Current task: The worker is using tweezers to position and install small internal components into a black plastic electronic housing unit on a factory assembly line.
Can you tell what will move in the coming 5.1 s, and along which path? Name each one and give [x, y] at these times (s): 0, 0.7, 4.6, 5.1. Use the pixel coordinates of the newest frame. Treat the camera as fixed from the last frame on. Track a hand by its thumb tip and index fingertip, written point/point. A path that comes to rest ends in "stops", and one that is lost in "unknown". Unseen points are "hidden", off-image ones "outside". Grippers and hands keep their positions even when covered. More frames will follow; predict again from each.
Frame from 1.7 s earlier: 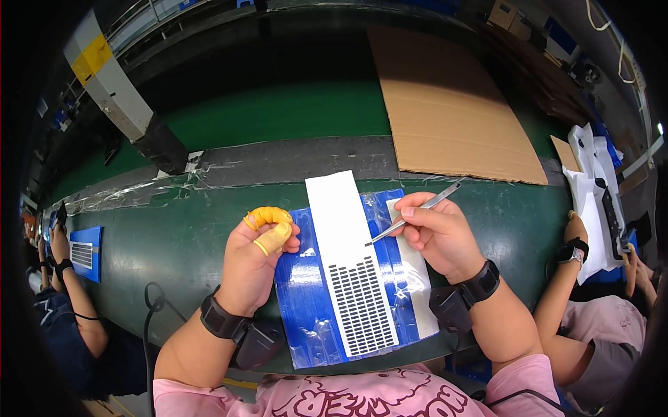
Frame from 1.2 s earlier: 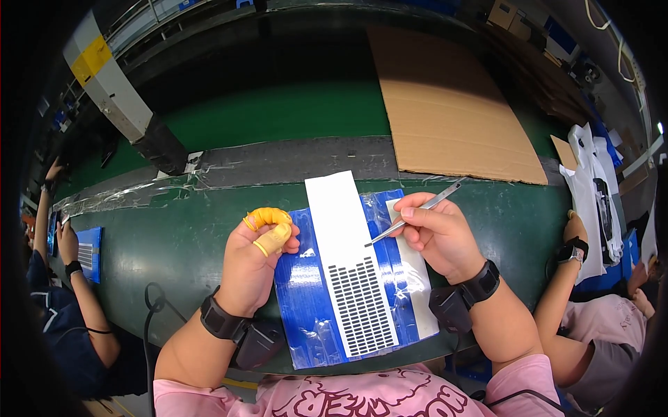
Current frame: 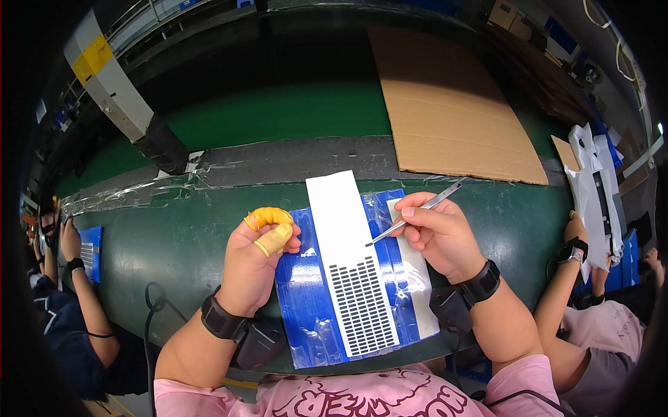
metal tweezers: [416, 213] [416, 214] [436, 212] [414, 214]
small black adhesive pad: [368, 245] [369, 245] [392, 239] [371, 245]

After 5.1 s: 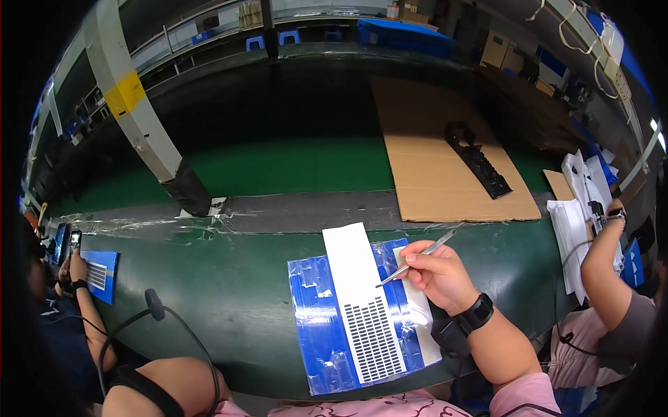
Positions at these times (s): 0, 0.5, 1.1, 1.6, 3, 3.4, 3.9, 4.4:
metal tweezers: [417, 257] [417, 256] [414, 257] [412, 256] [424, 293] [424, 294] [422, 292] [437, 280]
black plastic housing: [478, 162] [478, 162] [478, 162] [456, 148] [360, 266] [364, 269] [362, 267] [347, 253]
right hand: [414, 256]/[407, 253] [408, 254]/[403, 253] [400, 260]/[398, 261] [398, 262]/[397, 261] [413, 298]/[412, 277] [409, 300]/[408, 281] [407, 299]/[406, 281] [433, 279]/[433, 263]

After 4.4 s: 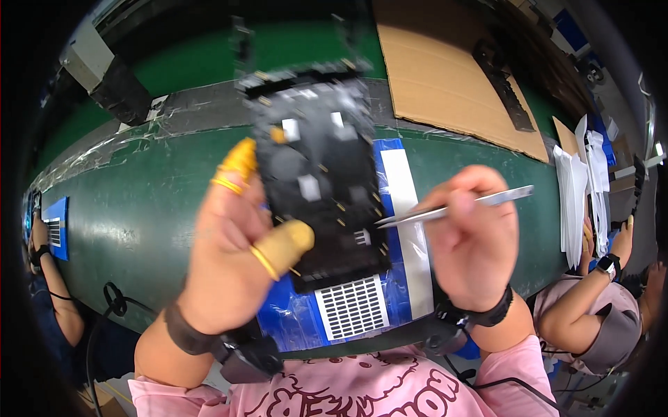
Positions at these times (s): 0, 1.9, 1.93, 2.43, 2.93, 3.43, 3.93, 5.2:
metal tweezers: [455, 207] [452, 224] [450, 224] [450, 229] [450, 228] [447, 230] [486, 158] [432, 180]
black plastic housing: [313, 146] [367, 185] [366, 185] [365, 184] [364, 182] [353, 191] [302, 26] [294, 17]
black plastic housing: [506, 87] [506, 87] [506, 87] [506, 87] [506, 87] [506, 87] [506, 87] [284, 143]
left hand: [314, 230]/[274, 131] [348, 254]/[340, 169] [352, 263]/[339, 171] unknown
right hand: [449, 205]/[450, 179] [431, 230]/[430, 189] [429, 231]/[429, 190] [430, 237]/[429, 197] [426, 236]/[424, 198] [420, 232]/[419, 196] [477, 143]/[472, 131] [400, 185]/[399, 171]

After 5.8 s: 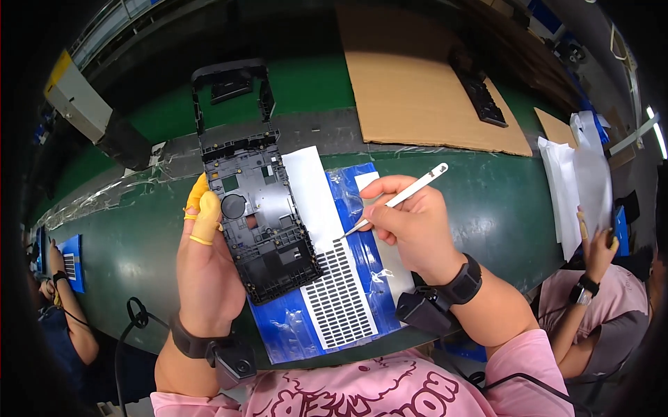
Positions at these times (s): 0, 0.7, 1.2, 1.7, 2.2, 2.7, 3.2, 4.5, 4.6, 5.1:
metal tweezers: [397, 199] [381, 248] [379, 248] [383, 247] [388, 211] [386, 224] [382, 242] [380, 236] [383, 236] [428, 191]
black plastic housing: [250, 190] hidden hidden [306, 208] [215, 177] [235, 191] [309, 221] [319, 221] [320, 222] [283, 126]
right hand: [371, 210]/[365, 195] [355, 261]/[347, 230] [353, 260]/[345, 232] [359, 255]/[353, 226] [361, 221]/[357, 205] unknown

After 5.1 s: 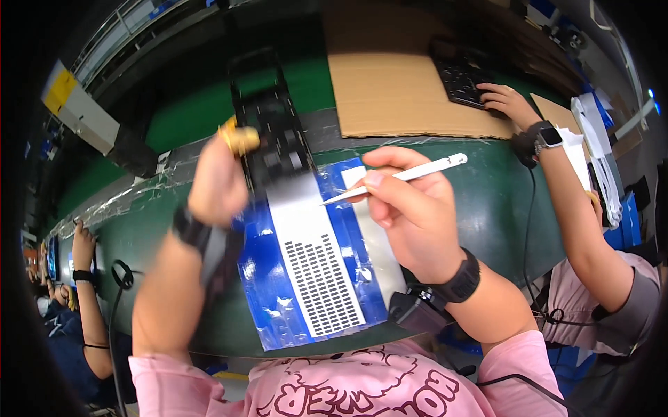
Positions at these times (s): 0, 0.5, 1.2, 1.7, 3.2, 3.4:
metal tweezers: [397, 179] [417, 153] [388, 166] [371, 189] [344, 244] [342, 244]
black plastic housing: [269, 130] [234, 87] stops
black plastic housing: [455, 73] [455, 73] [280, 128] [220, 201] [281, 220] [280, 219]
left hand: [257, 135]/[267, 114] [397, 63]/[373, 56] [220, 148]/[239, 129] [188, 198]/[217, 178] [239, 227]/[258, 197] [237, 226]/[256, 196]
right hand: [374, 176]/[368, 157] [416, 140]/[403, 129] [364, 164]/[362, 159] [347, 200]/[344, 191] [324, 261]/[316, 232] [325, 261]/[315, 232]

